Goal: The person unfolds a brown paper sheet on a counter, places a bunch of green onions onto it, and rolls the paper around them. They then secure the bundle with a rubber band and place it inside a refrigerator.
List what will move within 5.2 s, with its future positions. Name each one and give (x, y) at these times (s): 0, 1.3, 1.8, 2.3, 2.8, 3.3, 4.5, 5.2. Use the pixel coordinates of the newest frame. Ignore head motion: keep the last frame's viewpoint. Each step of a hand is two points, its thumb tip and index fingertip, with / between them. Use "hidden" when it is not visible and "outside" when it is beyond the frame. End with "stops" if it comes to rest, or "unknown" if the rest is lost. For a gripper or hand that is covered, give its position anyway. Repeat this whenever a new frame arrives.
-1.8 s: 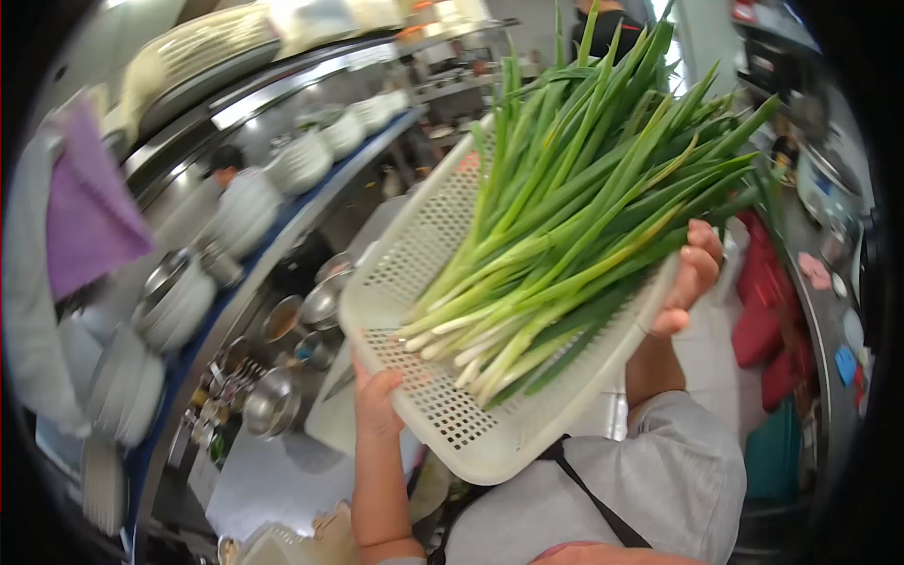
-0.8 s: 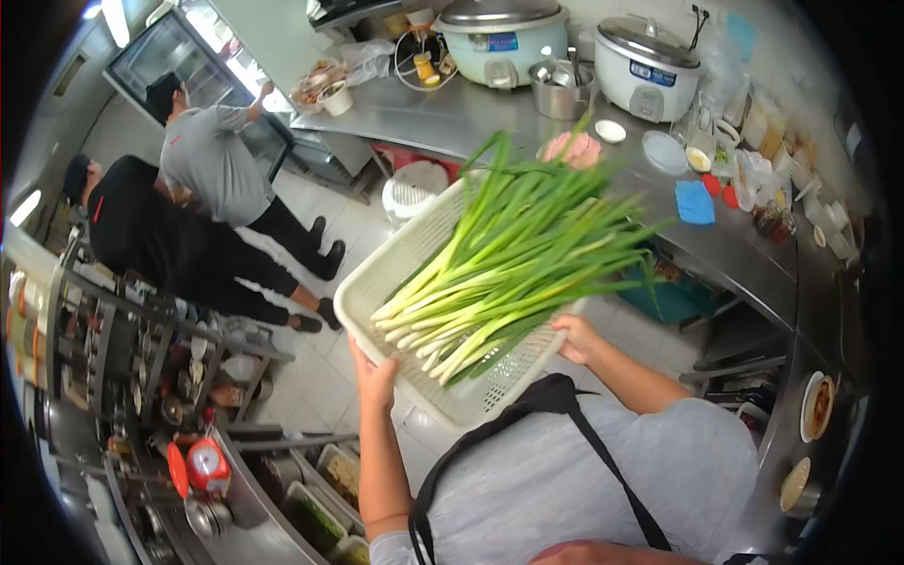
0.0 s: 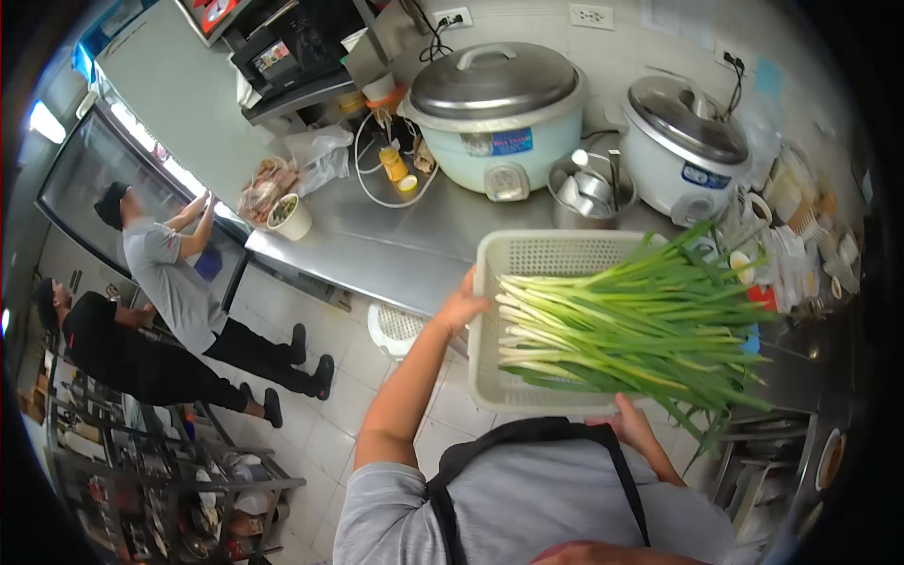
white plastic basket: (565, 322) (538, 290) stops
bunch of green onions: (629, 322) (602, 288) stops
roll of brown paper sheets: (422, 153) (400, 126) (390, 134) (380, 137) (383, 142) (340, 170) (360, 189) (347, 174)
left hand: (486, 306)/(486, 262) (433, 150)/(417, 148) (424, 158)/(410, 156) (414, 160)/(406, 158) (407, 148)/(410, 143) (380, 201)/(383, 204) (389, 217)/(388, 219) (365, 193)/(367, 187)
right hand: (618, 393)/(601, 397) (565, 383)/(610, 381) (447, 230)/(463, 196) (332, 194)/(337, 170) (339, 225)/(360, 201) (412, 197)/(432, 210) (397, 255)/(434, 232) (391, 239)/(421, 210)

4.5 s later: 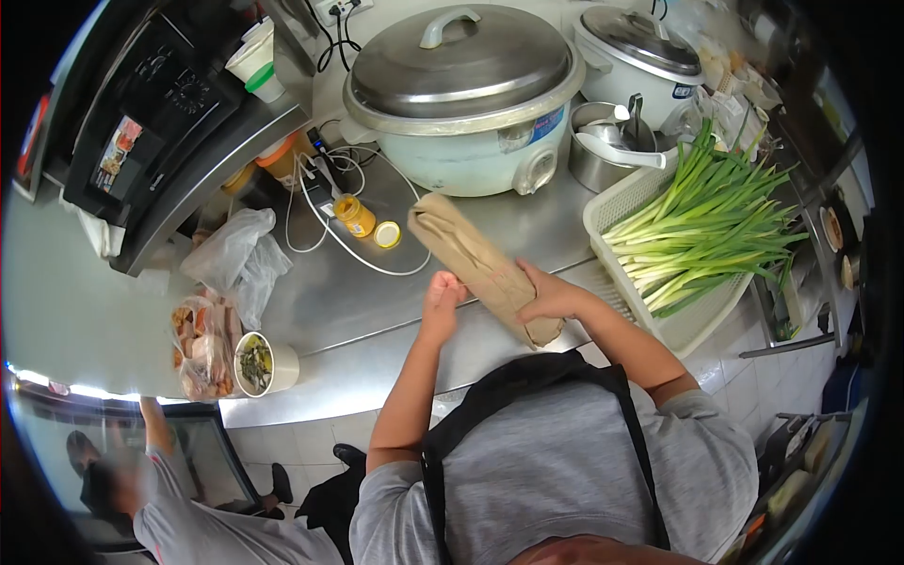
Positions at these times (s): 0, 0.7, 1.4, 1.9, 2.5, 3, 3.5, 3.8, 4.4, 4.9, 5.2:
roll of brown paper sheets: (484, 268) (475, 252) (453, 286) (469, 291) (486, 304) (474, 278) (411, 250) (426, 252) (371, 187) (354, 198) (354, 198)
red rubber band: hidden hidden (471, 306) (482, 280) (488, 297) (483, 274) hidden hidden hidden hidden hidden
left hand: (457, 282)/(457, 285) (423, 271)/(414, 261) (435, 286)/(456, 262) (452, 292)/(479, 276) (472, 306)/(495, 282) (470, 298)/(485, 255) (408, 255)/(410, 237) (408, 279)/(421, 265) (306, 369)/(311, 354) (181, 374)/(178, 346) (161, 371)/(156, 340)
right hand: (520, 319)/(517, 264) (509, 307)/(507, 248) (504, 296)/(498, 285) (503, 272)/(506, 276) (479, 232)/(491, 231) (475, 159)/(489, 160) (484, 266)/(488, 219) (468, 291)/(470, 250) (388, 218)/(394, 184) (218, 180)/(224, 169) (114, 54)/(139, 24)

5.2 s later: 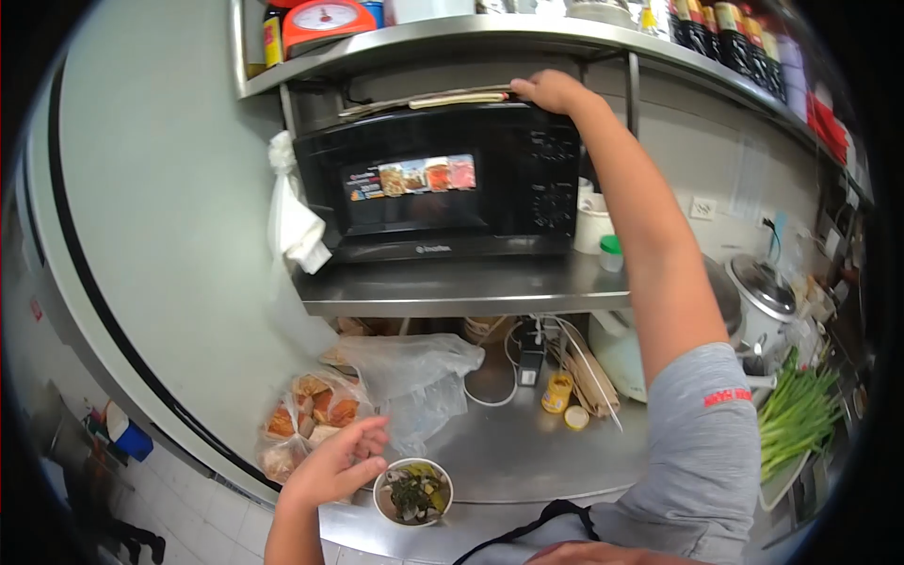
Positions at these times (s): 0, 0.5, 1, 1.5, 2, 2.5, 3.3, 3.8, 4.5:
roll of brown paper sheets: (589, 374) (589, 374) (589, 374) (590, 373) (591, 371) (592, 369) (657, 394) (635, 406) (642, 407)
white charging cable: (593, 374) (593, 374) (593, 374) (593, 374) (593, 374) (593, 374) (593, 374) (593, 374) (557, 401)
left hand: (384, 466)/(385, 423) (348, 463)/(346, 430) (344, 536)/(335, 503) outside/(353, 551) outside/(374, 546) (444, 553)/(432, 531) (516, 529)/(513, 508) (638, 480)/(629, 461) (566, 416)/(567, 416)
right hand: (509, 88)/(528, 88) (505, 95)/(526, 99) (510, 97)/(525, 100) (523, 96)/(533, 109) (592, 332)/(594, 305) (603, 393)/(613, 377) (680, 424)/(686, 392) (650, 447)/(662, 415) (671, 438)/(673, 417)

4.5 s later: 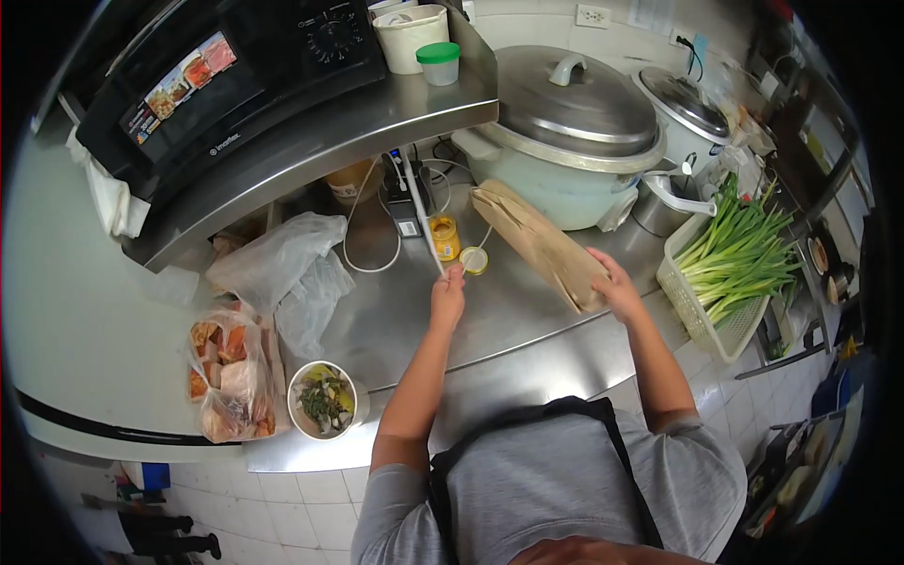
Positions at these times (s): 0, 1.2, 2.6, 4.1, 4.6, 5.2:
roll of brown paper sheets: (541, 244) (508, 255) (518, 327) (528, 326) (513, 312) (529, 336)
white charging cable: (435, 254) (435, 222) (419, 233) stops
left hand: (454, 268)/(460, 265) (439, 242)/(435, 254) (483, 320)/(513, 307) (548, 373)/(516, 319) (548, 371)/(520, 332) (552, 372)/(548, 342)
right hand: (588, 279)/(588, 252) (548, 288)/(545, 266) (538, 305)/(539, 300) (551, 374)/(559, 311) (538, 372)/(537, 334) (532, 378)/(536, 327)

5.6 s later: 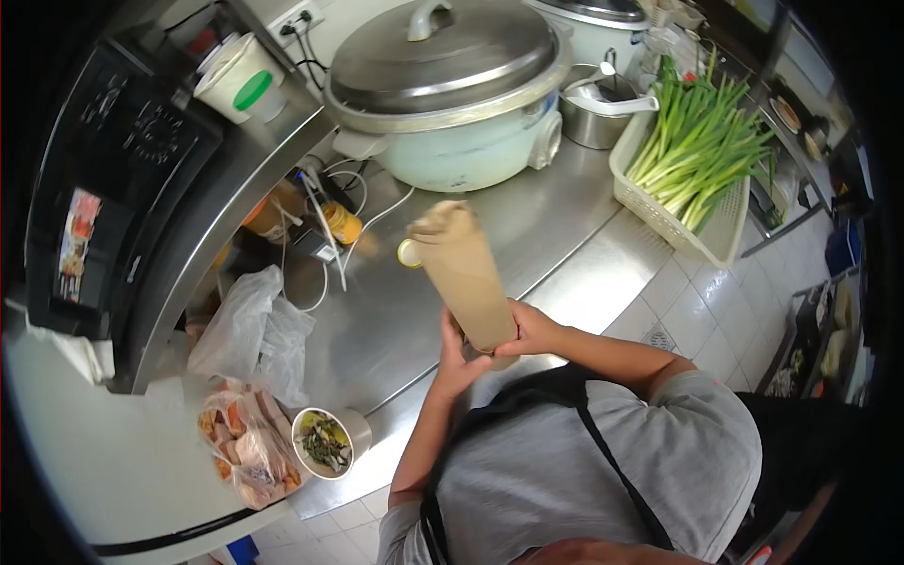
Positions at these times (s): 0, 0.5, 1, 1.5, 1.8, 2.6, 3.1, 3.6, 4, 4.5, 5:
roll of brown paper sheets: (463, 275) (411, 306) (373, 316) (330, 340) (402, 332) (445, 312) (436, 312) (433, 333) (450, 319) (452, 320) (452, 290)
red rubber band: hidden (461, 347) (455, 374) (492, 289) (508, 248) stops
left hand: (496, 342)/(464, 303) (413, 322)/(424, 297) (369, 336)/(381, 309) (331, 369)/(322, 335) (383, 357)/(405, 322) (444, 336)/(399, 317) (444, 332)/(419, 332) (418, 342)/(417, 344) (418, 335)/(424, 328) (426, 342)/(431, 336) (389, 357)/(391, 356)
right hand: (494, 352)/(484, 306) (483, 332)/(474, 325) (479, 374)/(484, 370) (503, 270)/(508, 267) (500, 228)/(503, 208) (484, 308)/(480, 286) (483, 313)/(473, 292) (510, 262)/(510, 237) (487, 298)/(482, 286) (477, 300)/(483, 244) (535, 241)/(530, 230)

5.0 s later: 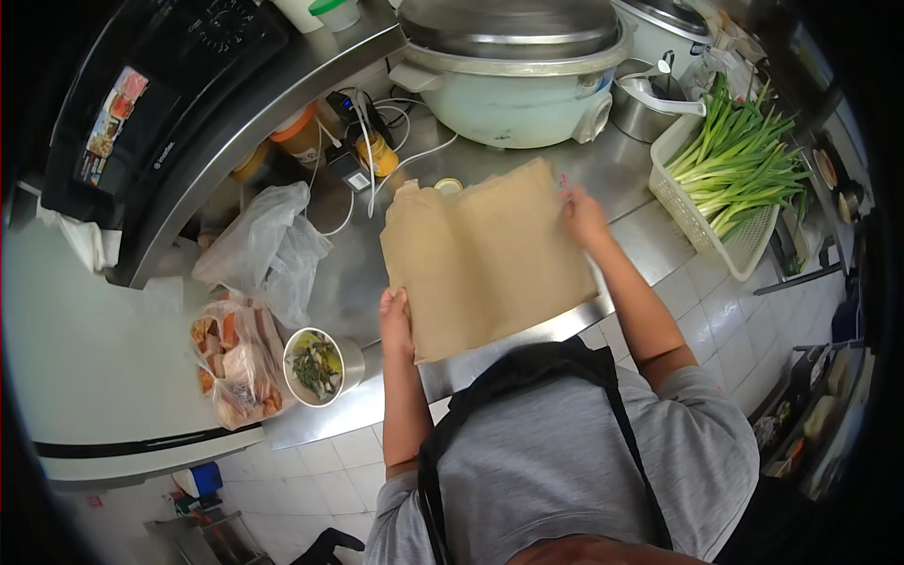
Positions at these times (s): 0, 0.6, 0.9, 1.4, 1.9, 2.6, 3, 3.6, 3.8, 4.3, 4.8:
roll of brown paper sheets: (481, 230) (487, 193) (490, 175) (490, 175) (537, 208) outside outside outside stops
large brown paper sheet: (487, 261) (497, 250) (502, 253) (605, 286) (614, 290) (620, 239) (627, 214) (596, 227) (590, 230) (600, 245) (599, 272)
left hand: (402, 288)/(405, 288) (401, 292)/(406, 293) (376, 299)/(384, 300) (526, 306)/(525, 261) (533, 253)/(541, 205) unknown
right hand: (568, 205)/(565, 194) (584, 201)/(583, 185) (662, 186)/(662, 182) (690, 192)/(688, 187) (702, 216)/(698, 215) (700, 203)/(701, 210) (693, 220)/(694, 221) (688, 221)/(691, 222) (690, 229)/(694, 226) (707, 221)/(711, 227) (739, 214)/(735, 220)

